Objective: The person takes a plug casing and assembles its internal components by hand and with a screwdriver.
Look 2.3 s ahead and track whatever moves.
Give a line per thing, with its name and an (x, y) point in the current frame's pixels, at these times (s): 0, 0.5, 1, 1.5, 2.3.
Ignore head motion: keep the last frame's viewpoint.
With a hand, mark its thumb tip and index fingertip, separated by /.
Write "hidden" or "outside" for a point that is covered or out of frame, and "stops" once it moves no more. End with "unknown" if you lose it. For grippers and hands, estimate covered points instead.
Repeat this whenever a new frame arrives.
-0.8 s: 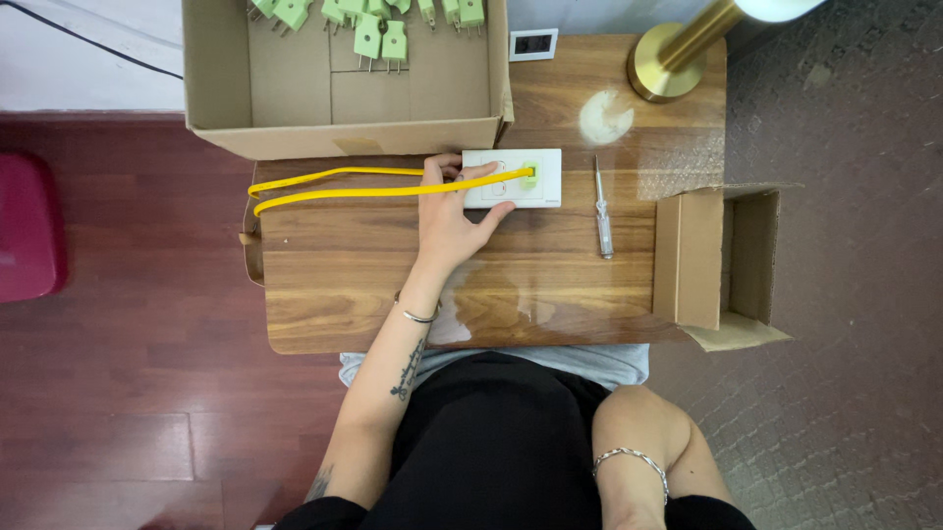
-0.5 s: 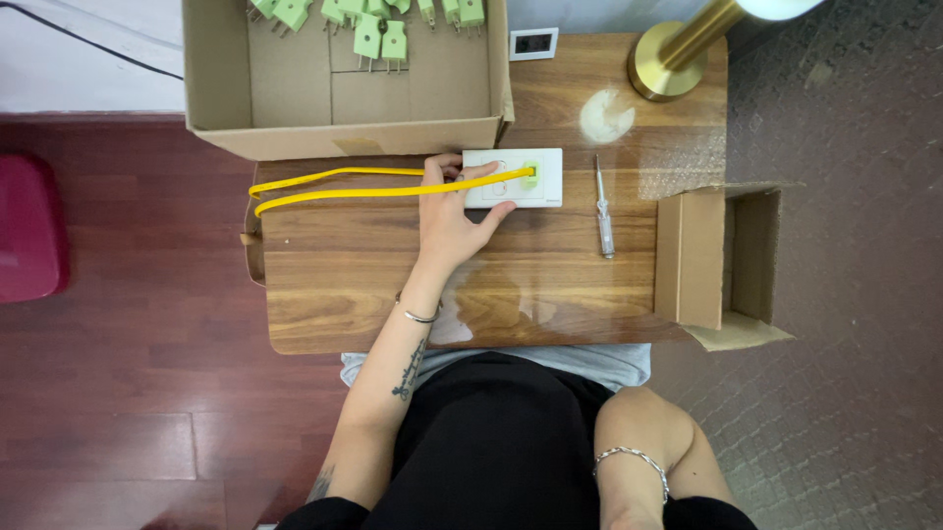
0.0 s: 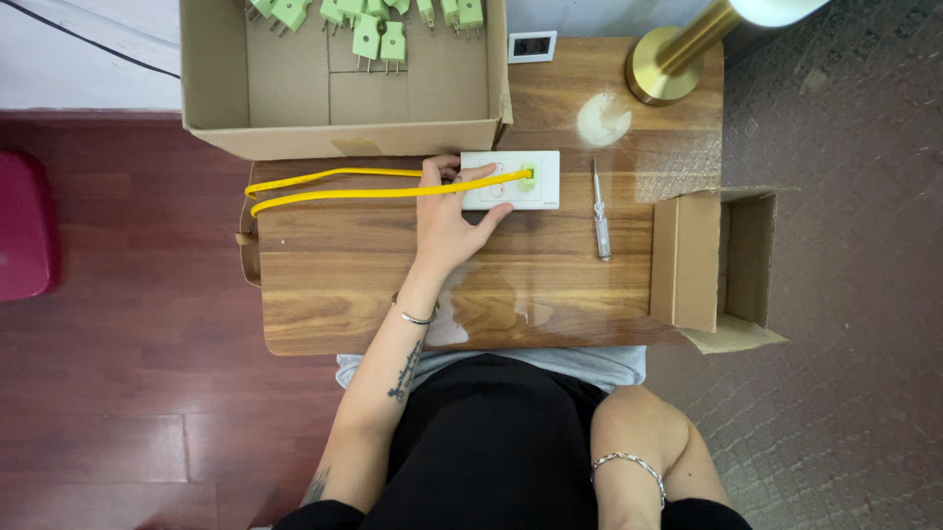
right hand: (608, 507)/(601, 499) (683, 319)/(646, 265) (527, 196)/(534, 165) (523, 185)/(532, 160) (522, 185)/(530, 157)

